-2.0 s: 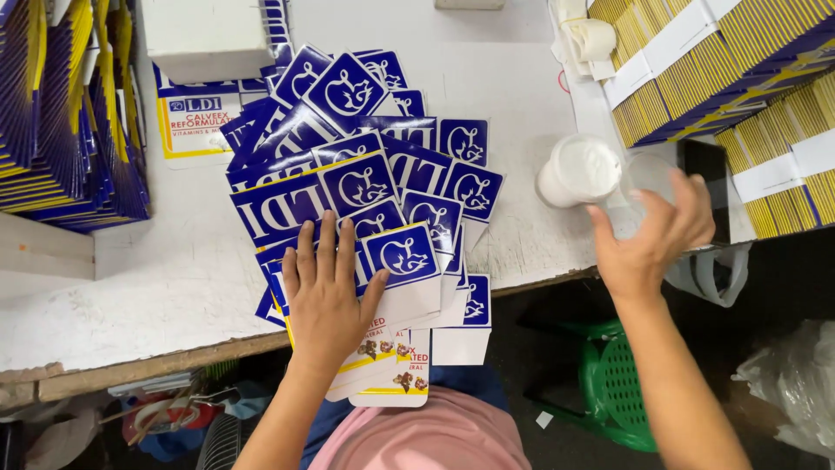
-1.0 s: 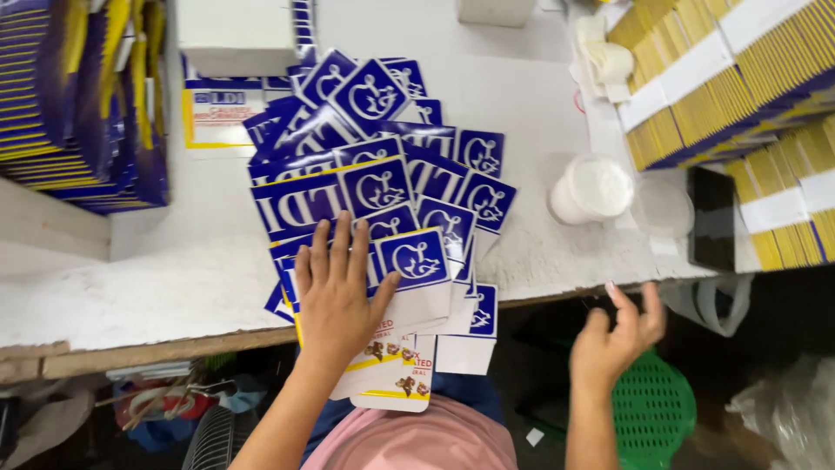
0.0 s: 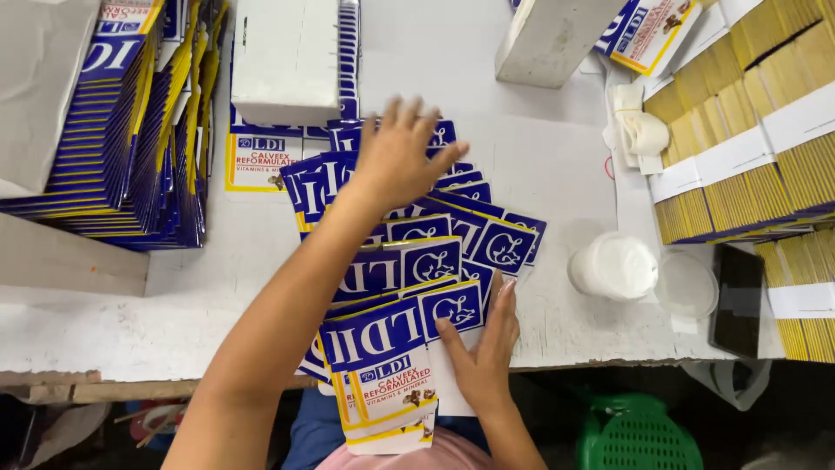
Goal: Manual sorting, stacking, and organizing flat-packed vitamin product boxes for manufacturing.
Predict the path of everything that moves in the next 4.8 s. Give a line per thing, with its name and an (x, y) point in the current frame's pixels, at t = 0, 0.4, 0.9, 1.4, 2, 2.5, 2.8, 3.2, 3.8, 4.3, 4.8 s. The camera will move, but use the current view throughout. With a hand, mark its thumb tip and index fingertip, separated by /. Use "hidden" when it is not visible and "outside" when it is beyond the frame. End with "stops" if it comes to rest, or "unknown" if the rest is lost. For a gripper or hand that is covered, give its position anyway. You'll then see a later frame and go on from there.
bundle of flat blue-and-yellow cartons: (398, 326) (402, 327) (396, 313) (403, 292) (397, 334) (391, 359) (390, 366) (383, 383) (358, 350) (402, 337) (438, 245)
white wrapped block weight: (555, 37) (555, 37) (555, 37) (550, 12) (422, 129) (421, 133) (421, 133) (421, 133) (421, 133) (421, 133) (473, 78)
loose pile of flat blue cartons: (378, 176) (402, 201) (367, 198) (367, 198) (367, 198) (367, 198) (367, 198) (367, 198) (367, 198) (394, 189) (427, 119)
left hand: (462, 153)/(433, 122) (458, 149)/(444, 148) (457, 335)/(446, 272) (439, 328)/(461, 208) (452, 357)/(447, 250) (423, 365)/(430, 248) (430, 394)/(427, 255) (401, 389)/(392, 318) (327, 340)/(333, 254) (383, 317)/(368, 224) (407, 228)/(405, 197)
right hand: (441, 325)/(512, 284) (445, 320)/(514, 283) (518, 251)/(600, 199) (589, 8)/outside (445, 225)/(441, 164) (522, 313)/(576, 286) (449, 348)/(530, 272) (440, 354)/(516, 287) (465, 282)/(524, 233) (517, 223)/(495, 217) (540, 189)/(573, 166)

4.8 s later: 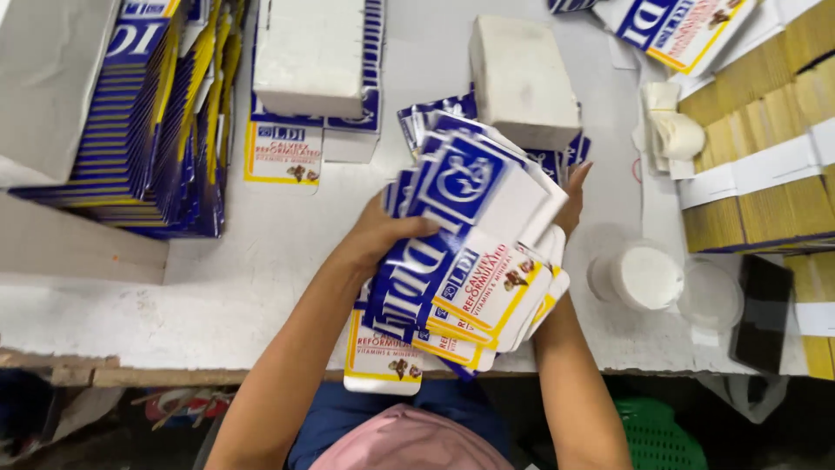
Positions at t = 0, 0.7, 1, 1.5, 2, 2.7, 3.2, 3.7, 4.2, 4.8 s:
bundle of flat blue-and-yellow cartons: (463, 248) (369, 219) (358, 231) (401, 304) (389, 318) (247, 360) (173, 373) (196, 380) (333, 361) (353, 348)
white wrapped block weight: (524, 81) (513, 100) stops
loose pile of flat blue cartons: (463, 117) (463, 186) stops
small bunch of flat LDI cartons: hidden (524, 225) (524, 225) (580, 196) (448, 282) hidden hidden hidden hidden hidden
flat LDI vitamin carton: (385, 352) (385, 352) (385, 352) (385, 352) (385, 352) (385, 352) (363, 336) (343, 301) (368, 337) (370, 333)
flat LDI vitamin carton: hidden hidden hidden hidden (506, 187) (472, 237) (467, 246) stops
left hand: (433, 229)/(432, 195) (323, 215)/(321, 195) (324, 250)/(311, 218) (369, 294)/(366, 269) (368, 277)/(370, 261) (215, 341)/(254, 277) (125, 401)/(188, 313) (159, 392)/(216, 325) (307, 321)/(299, 283) (319, 338)/(276, 279)
right hand: (576, 197)/(612, 174) (476, 350)/(509, 317) (529, 264)/(605, 237) (614, 226)/(715, 217) (479, 252)/(493, 183) (454, 292)/(473, 235) (393, 389)/(360, 365) (444, 256)/(444, 212) (432, 374)/(396, 365) (511, 247)/(564, 202)

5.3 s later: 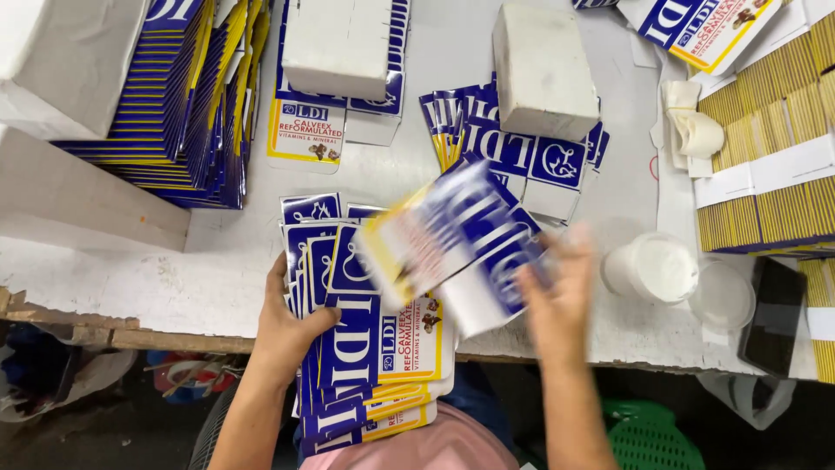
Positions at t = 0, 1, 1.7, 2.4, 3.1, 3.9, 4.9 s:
bundle of flat blue-and-yellow cartons: (368, 326) (372, 345) (395, 271) (391, 248) (387, 239) (343, 248) (366, 277)
flat LDI vitamin carton: (454, 248) (373, 369) hidden hidden hidden hidden hidden
flat LDI vitamin carton: hidden hidden hidden hidden (493, 228) (628, 133) (434, 284)
left hand: (333, 312)/(290, 255) (346, 329)/(289, 248) (388, 339)/(334, 234) (400, 316)/(314, 209) (389, 301)/(336, 204) (329, 279)/(334, 247) (357, 289)/(352, 260)
right hand: (521, 270)/(578, 226) (363, 294)/(345, 273) (523, 255)/(498, 200) (508, 232)/(470, 197) (562, 225)/(605, 222) (630, 203)/(757, 103) (491, 280)/(524, 180)

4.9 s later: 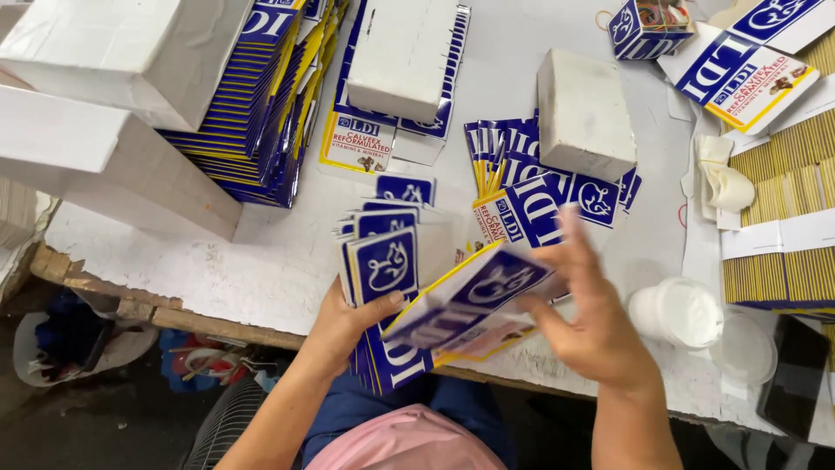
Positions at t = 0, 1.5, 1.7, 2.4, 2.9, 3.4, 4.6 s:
bundle of flat blue-and-yellow cartons: (404, 287) (408, 276) (409, 270) (382, 303) (357, 283) (415, 224) (446, 350)
left hand: (397, 297)/(391, 270) (417, 346)/(338, 261) (408, 342)/(367, 274) (275, 268)/(331, 219) (389, 335)/(297, 266) (385, 271)/(355, 207) (459, 368)/(414, 338)
right hand: (525, 303)/(569, 213) (462, 272)/(493, 245) (471, 268)/(482, 249) (452, 232)/(466, 216) (435, 236)/(461, 214) (419, 317)/(555, 240) (433, 237)/(383, 247)

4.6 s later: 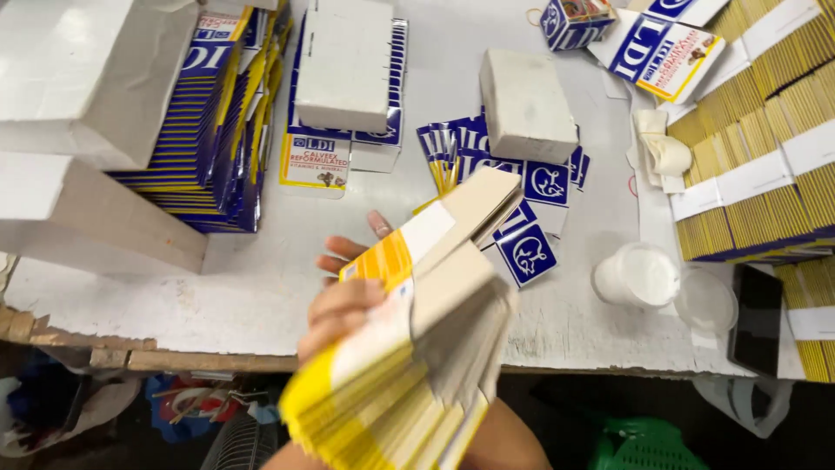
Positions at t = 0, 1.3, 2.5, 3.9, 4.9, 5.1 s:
bundle of flat blue-and-yellow cartons: (404, 333) (323, 297) (427, 388) (446, 276) (526, 267) (546, 265)
left hand: (411, 345)/(363, 324) (338, 321)/(322, 293) (408, 420)/(383, 340) (433, 365)/(364, 268) (493, 362)/(443, 240) (492, 346)/(463, 237)
right hand: (384, 232)/(334, 248) (410, 274)/(400, 254) (445, 440)/(442, 337) unknown

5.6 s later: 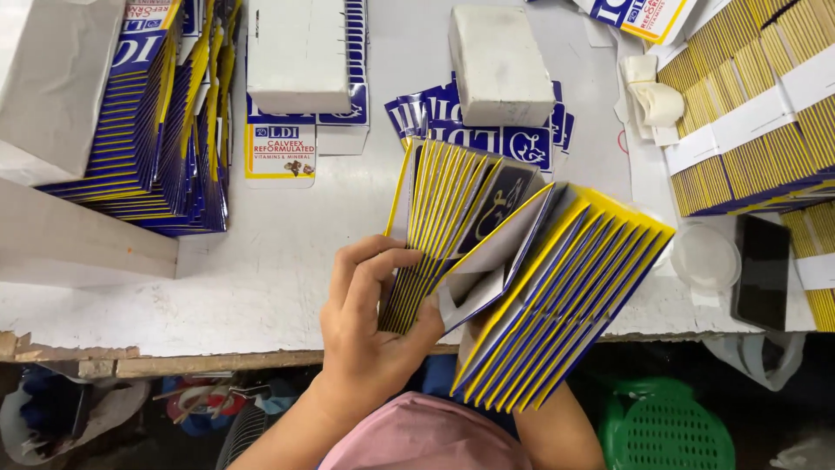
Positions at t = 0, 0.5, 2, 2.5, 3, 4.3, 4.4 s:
bundle of flat blue-and-yellow cartons: (515, 268) hidden (520, 232) (511, 230) (513, 226) (493, 233) (491, 233)
left hand: (427, 296)/(408, 252) (356, 309)/(346, 306) (469, 326)/(479, 299) (462, 320)/(457, 320) (468, 317)/(434, 291) (438, 302)/(444, 261) (434, 302)/(444, 260)

